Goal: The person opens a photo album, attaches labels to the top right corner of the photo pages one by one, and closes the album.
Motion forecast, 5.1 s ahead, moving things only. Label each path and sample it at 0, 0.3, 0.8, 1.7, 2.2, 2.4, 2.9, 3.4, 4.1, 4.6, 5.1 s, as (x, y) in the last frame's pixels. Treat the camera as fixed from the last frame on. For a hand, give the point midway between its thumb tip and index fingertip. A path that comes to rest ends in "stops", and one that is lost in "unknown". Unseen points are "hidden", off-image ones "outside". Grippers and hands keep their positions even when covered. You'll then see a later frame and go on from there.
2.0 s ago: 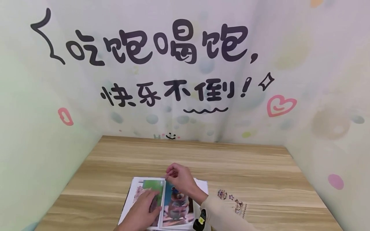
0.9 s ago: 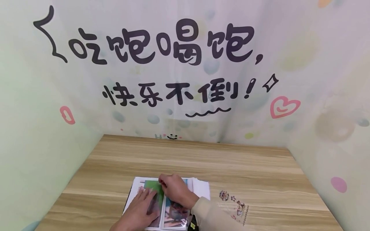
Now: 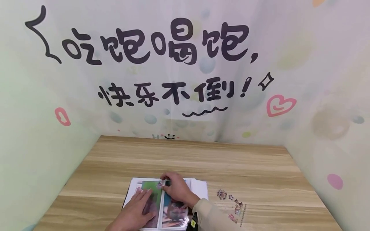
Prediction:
round dark patterned sticker: (221, 194) (221, 194) (221, 194) (221, 194) (221, 194) (221, 194) (221, 194) (221, 194) (221, 194) (225, 191) (227, 188)
left hand: (153, 202) (153, 202) (151, 202) (153, 200) (155, 200) (156, 196) (159, 183) (170, 178) (182, 178) (186, 180) (189, 181)
right hand: (160, 183) (160, 182) (160, 181) (162, 178) (168, 171) (175, 168) (199, 169) (218, 182) (222, 193) (223, 189) (224, 186)

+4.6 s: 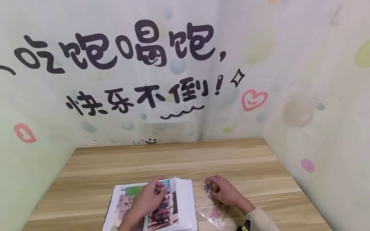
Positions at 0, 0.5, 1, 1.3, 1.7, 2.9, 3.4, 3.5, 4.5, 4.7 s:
clear plastic sticker sheet: (214, 205) (210, 202) (212, 195) (212, 182) (207, 178) (197, 195) (192, 196) (192, 196) (192, 202) (192, 202)
round dark patterned sticker: (209, 189) (210, 186) (210, 178) (213, 169) (212, 165) (196, 180) (192, 179) (192, 179) (191, 186) (190, 187)
left hand: (167, 183) (170, 185) (175, 185) (180, 184) (185, 180) (186, 177) (184, 177) (185, 177) stops
right hand: (206, 187) (206, 184) (209, 177) (210, 168) (208, 163) (192, 180) (194, 179) (193, 181) (191, 185) (191, 184)

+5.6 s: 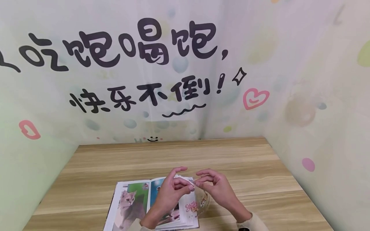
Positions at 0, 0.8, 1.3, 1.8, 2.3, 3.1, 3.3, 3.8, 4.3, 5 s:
clear plastic sticker sheet: (194, 198) (196, 196) (197, 195) (197, 196) (199, 197) (212, 201) stops
round dark patterned sticker: (194, 183) (200, 178) (204, 175) (209, 175) (212, 176) (213, 175) (212, 175) (201, 177) (192, 177) (184, 181)
left hand: (190, 177) (188, 176) (187, 176) (189, 180) (190, 180) (200, 183) (201, 183) (184, 188) (170, 193) (170, 196)
right hand: (195, 179) (203, 174) (208, 172) (214, 171) (216, 171) (216, 171) (215, 171) (205, 172) (197, 173) (187, 175)

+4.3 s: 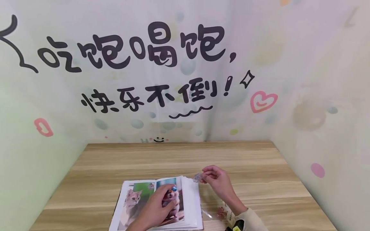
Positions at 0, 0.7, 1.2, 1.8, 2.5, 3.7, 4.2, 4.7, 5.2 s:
round dark patterned sticker: (198, 178) (190, 182) (187, 181) (183, 180) (176, 183) stops
left hand: (176, 193) (176, 196) (176, 197) (178, 200) (179, 203) (179, 208) stops
right hand: (202, 174) (193, 176) (190, 177) (186, 174) (178, 178) (177, 179) (180, 177) (176, 180) (177, 178)

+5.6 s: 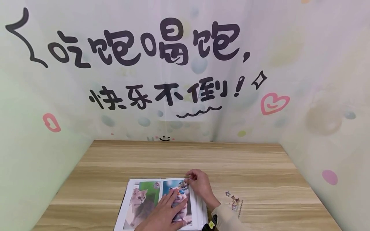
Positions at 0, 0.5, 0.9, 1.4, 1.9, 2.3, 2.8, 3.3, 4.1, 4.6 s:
photo album: (160, 204) (160, 204) (160, 204) (160, 204) (160, 204) (160, 203) (167, 202) (179, 203) (182, 202) (183, 203)
left hand: (187, 209) (167, 193) (138, 185) (129, 185) (128, 182) (127, 178) (143, 175) (163, 175) (186, 182) (187, 198)
right hand: (185, 178) (188, 178) (196, 182) (201, 191) stops

